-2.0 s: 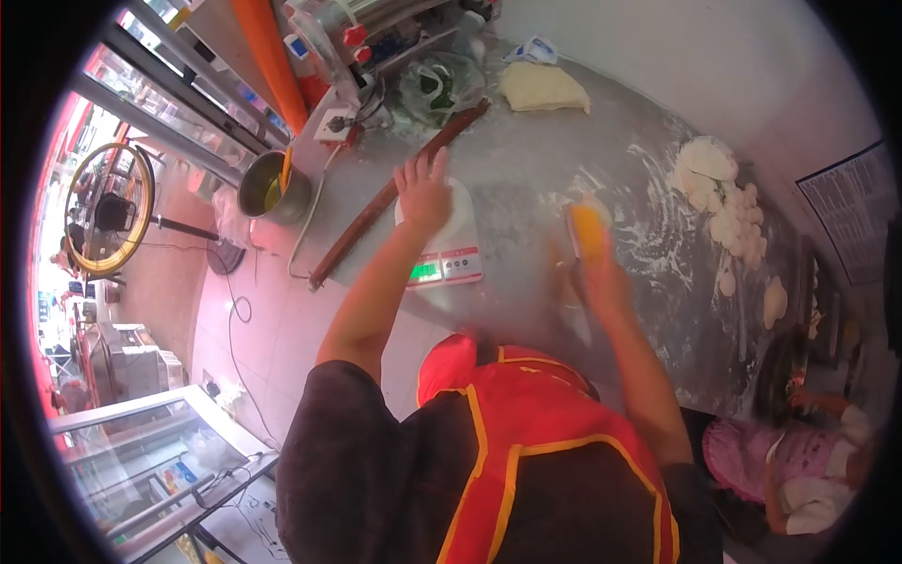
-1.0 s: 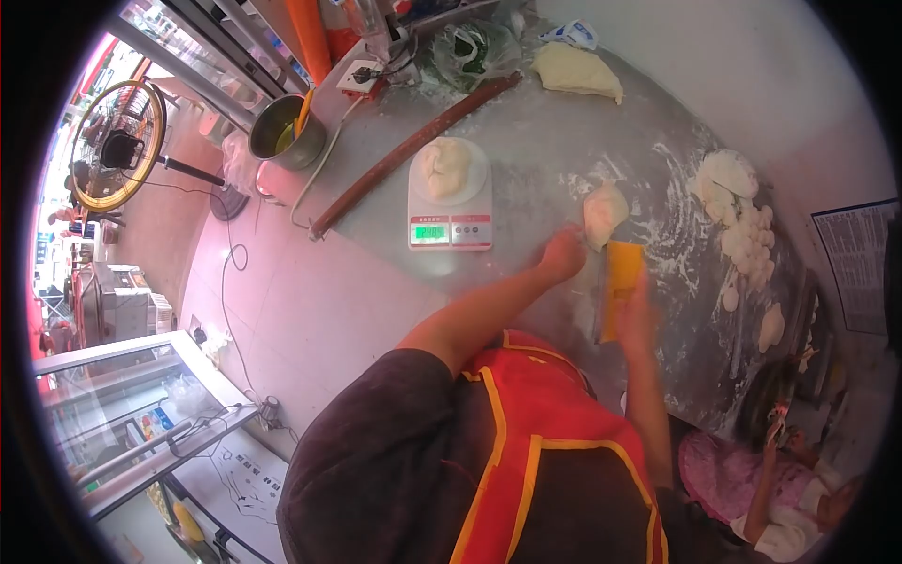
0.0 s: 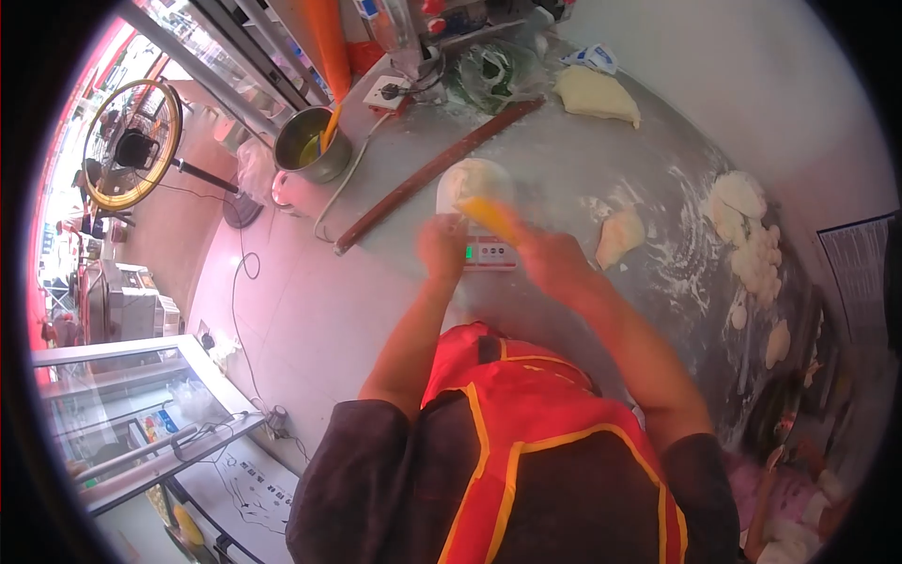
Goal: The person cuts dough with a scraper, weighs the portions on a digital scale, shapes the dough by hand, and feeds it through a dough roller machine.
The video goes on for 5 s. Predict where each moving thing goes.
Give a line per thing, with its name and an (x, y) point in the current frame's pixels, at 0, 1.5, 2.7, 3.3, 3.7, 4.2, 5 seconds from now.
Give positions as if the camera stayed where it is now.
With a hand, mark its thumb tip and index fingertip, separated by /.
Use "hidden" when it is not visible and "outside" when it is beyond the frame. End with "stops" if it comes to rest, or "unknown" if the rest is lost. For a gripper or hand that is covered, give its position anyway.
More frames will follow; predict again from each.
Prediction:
yellow dough scraper: (489, 216) (650, 318) (587, 219) (622, 287) (673, 253) (664, 221) (637, 216)
lumpy dough portion: (475, 183) (483, 180) (581, 204) stops
lumpy dough portion: (619, 237) (619, 237) (619, 237) (619, 237) (617, 236) (621, 234) (517, 196)
left hand: (463, 223)/(458, 222) (491, 202)/(465, 157) (557, 213)/(552, 208) (564, 243)/(559, 238) (602, 273)/(598, 251) (633, 256)/(612, 218) (532, 204)/(508, 179)
right hand: (528, 250)/(508, 204) (654, 341)/(679, 308) (594, 259)/(608, 215) (627, 325)/(647, 287) (679, 281)/(700, 247) (676, 257)/(680, 213) (639, 236)/(656, 205)

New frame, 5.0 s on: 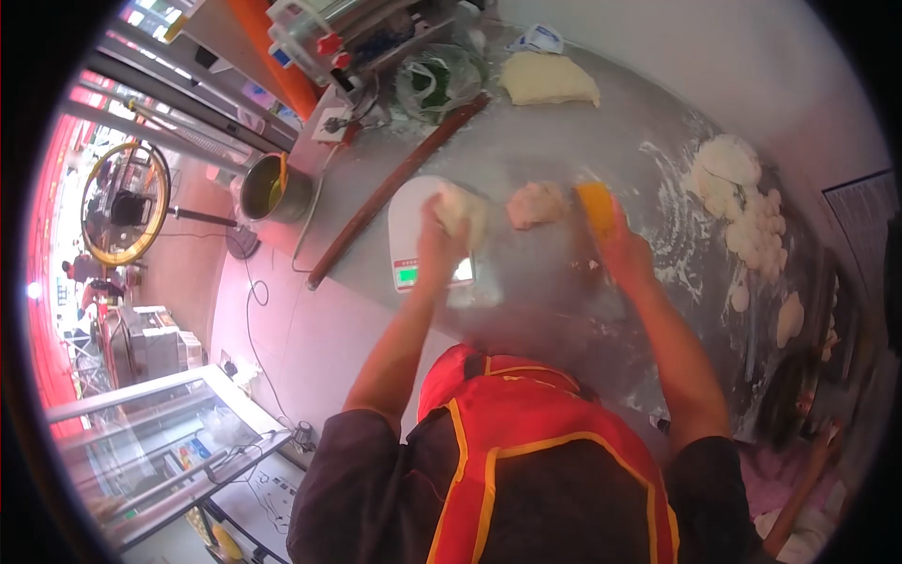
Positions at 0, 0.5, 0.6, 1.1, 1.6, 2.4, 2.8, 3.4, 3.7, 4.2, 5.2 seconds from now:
yellow dough scraper: (595, 210) (620, 222) (613, 224) (431, 235) (402, 231) (566, 289) (586, 297) (571, 303) (601, 315) (632, 335) (636, 236)
lumpy dough portion: (458, 211) (421, 208) (421, 208) (421, 208) (421, 208) (421, 208) (421, 208) (429, 201) (490, 172) (557, 148) (557, 148)
small dough portion: hidden (590, 216) (590, 216) (590, 216) (590, 216) (590, 216) (590, 216) (590, 216) (590, 216) (600, 229) (432, 215)
left hand: (469, 220)/(444, 198) (371, 213)/(381, 217) (368, 225)/(382, 226) (380, 250)/(374, 245) (420, 239)/(396, 230) (494, 285)/(495, 263) (385, 234)/(377, 220) (435, 219)/(407, 186) (497, 179)/(482, 156) (591, 222)/(611, 212) (433, 212)/(429, 203)
right hand: (599, 232)/(616, 195) (628, 232)/(647, 186) (624, 237)/(641, 189) (464, 254)/(439, 206) (449, 247)/(405, 211) (577, 309)/(589, 263) (596, 319)/(615, 274) (583, 328)/(605, 284) (607, 341)/(636, 304) (633, 359)/(667, 332) (644, 257)/(671, 217)

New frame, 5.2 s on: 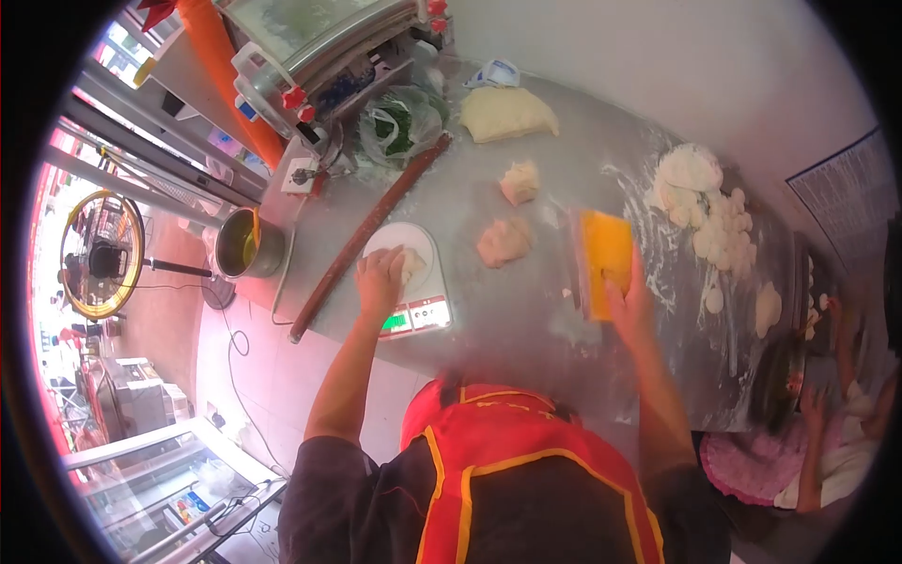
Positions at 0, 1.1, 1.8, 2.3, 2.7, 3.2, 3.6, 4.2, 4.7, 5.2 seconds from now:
yellow dough scraper: (605, 264) (468, 91) (605, 209) (572, 275) (577, 303) (403, 286) (375, 265) (426, 283) (427, 297) (444, 271)
small dough portion: (406, 264) hidden (387, 274) stops
strip of dough: hidden hidden (372, 219) (366, 259) (381, 280) (381, 283) (371, 316) (350, 332) (364, 318) (368, 306)
left hand: (406, 261)/(401, 252) (484, 122)/(458, 110) (348, 219)/(372, 206) (365, 245)/(368, 241) (383, 261)/(384, 257) (382, 272)/(379, 269) (364, 308)/(371, 302) (339, 308)/(351, 297) (357, 288)/(369, 277) (375, 289)/(361, 279)
right hand: (614, 283)/(637, 241) (487, 111)/(478, 76) (618, 221)/(636, 188) (586, 296)/(609, 251) (585, 326)/(609, 279) (436, 317)/(425, 264) (411, 300)/(387, 253) (439, 277)/(439, 235) (439, 294)/(435, 253) (461, 282)/(469, 229)

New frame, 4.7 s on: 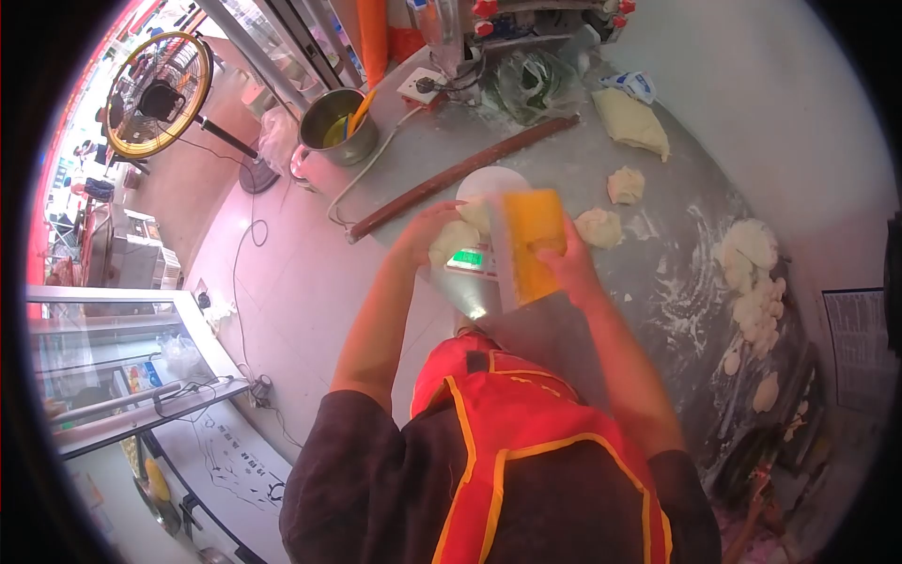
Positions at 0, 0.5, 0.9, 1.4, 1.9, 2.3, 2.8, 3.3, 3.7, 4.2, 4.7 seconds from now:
yellow dough scraper: (530, 245) (568, 226) (595, 240) (592, 253) (580, 249) (557, 243) (502, 214) (526, 215) (587, 227) (576, 247) (521, 215)
strip of dough: (451, 241) (454, 232) (474, 213) (420, 215) (437, 213) (487, 209) (476, 207) (422, 254) (426, 236) (468, 209) (480, 202)
left hand: (460, 208)/(472, 204) (471, 218)/(457, 204) (498, 199)/(483, 192) (406, 188)/(428, 193) (420, 202)/(440, 190) (493, 206)/(490, 200) (487, 206)/(479, 204) (423, 237)/(427, 240) (421, 202)/(430, 216) (468, 185)/(479, 188) (492, 199)/(482, 197)
right hand: (544, 246)/(553, 208) (579, 242)/(607, 200) (606, 258)/(635, 222) (603, 270)/(630, 234) (592, 268)/(620, 227) (570, 263)/(592, 218) (527, 254)/(522, 201) (541, 231)/(549, 180) (598, 243)/(621, 195) (589, 262)/(613, 216) (544, 251)/(543, 200)

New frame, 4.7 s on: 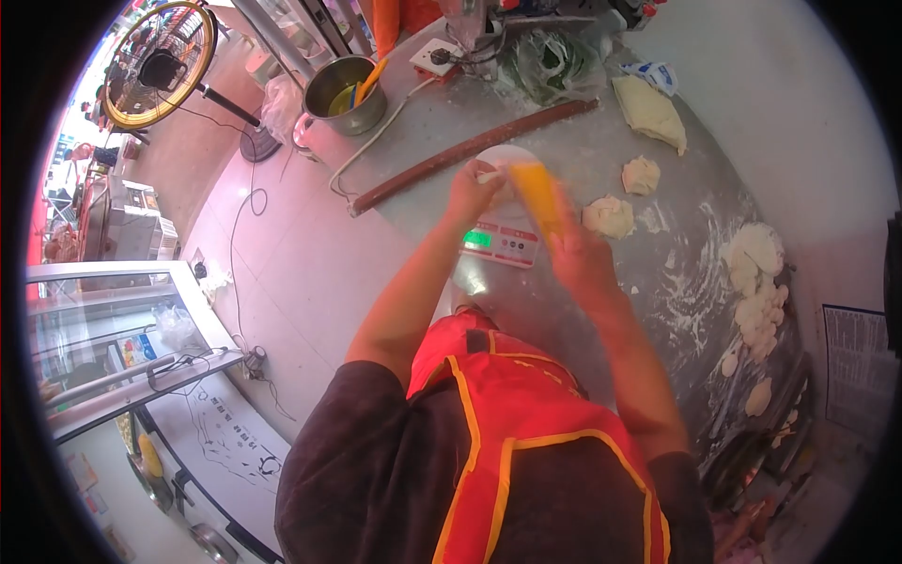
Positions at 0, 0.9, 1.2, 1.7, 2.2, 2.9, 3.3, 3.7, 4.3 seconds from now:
yellow dough scraper: (537, 199) (554, 215) (603, 239) (649, 288) (684, 325) (731, 296) (700, 121) (655, 86) (653, 90)
small dough portion: (514, 186) (514, 186) (514, 186) (520, 180) (593, 236) (653, 283) stops
strip of dough: (492, 180) (430, 227) (433, 216) (479, 193) (531, 176) (592, 158) (589, 161) (585, 165) (580, 170)
left hand: (505, 179)/(494, 175) (437, 205)/(432, 215) (450, 192)/(444, 192) (499, 186)/(504, 155) (612, 239)/(616, 219) (591, 166)/(597, 158) (636, 145)/(635, 124) (649, 132)/(648, 105) (639, 129)/(642, 116)
right hand: (558, 238)/(562, 185) (572, 229)/(593, 177) (616, 255)/(639, 216) (659, 309)/(686, 279) (687, 345)/(714, 325) (734, 312)/(754, 303) (713, 154)/(719, 139) (670, 106)/(663, 81) (668, 115)/(667, 86)

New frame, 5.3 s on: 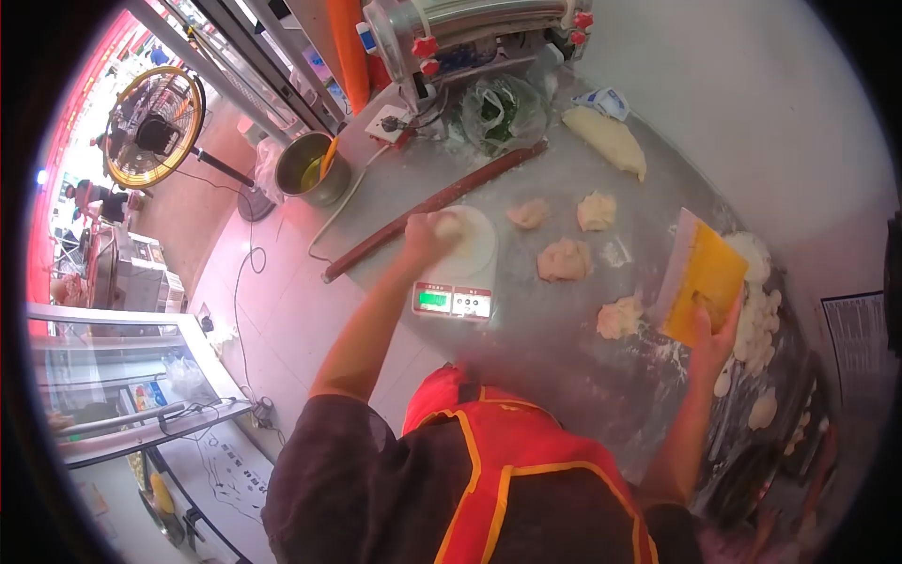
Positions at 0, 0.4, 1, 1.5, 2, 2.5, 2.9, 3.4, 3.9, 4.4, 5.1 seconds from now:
yellow dough scraper: (700, 279) (689, 313) (662, 350) (626, 320) (461, 265) (448, 242) (544, 292) (536, 296) (449, 266) (423, 259) (574, 319)
strip of dough: (527, 214) (527, 214) (534, 213) (476, 257) (440, 251) (372, 299) (374, 282) (401, 269) (434, 255) (426, 261) (336, 286)
left hand: (455, 233)/(447, 208) (418, 218)/(404, 196) (532, 229)/(524, 211) (477, 273)/(464, 252) (443, 258)/(432, 248) (363, 294)/(371, 293) (356, 266)/(365, 268) (387, 255)/(397, 256) (438, 265)/(426, 257) (428, 267)/(422, 266) (323, 281)/(331, 279)
right hand: (705, 309)/(735, 285) (691, 343)/(724, 319) (667, 375)/(703, 358) (627, 347)/(660, 317) (492, 298)/(484, 252) (484, 285)/(480, 237) (560, 314)/(581, 267) (555, 318)/(574, 275) (483, 299)/(465, 260) (452, 288)/(431, 246) (588, 340)/(613, 291)

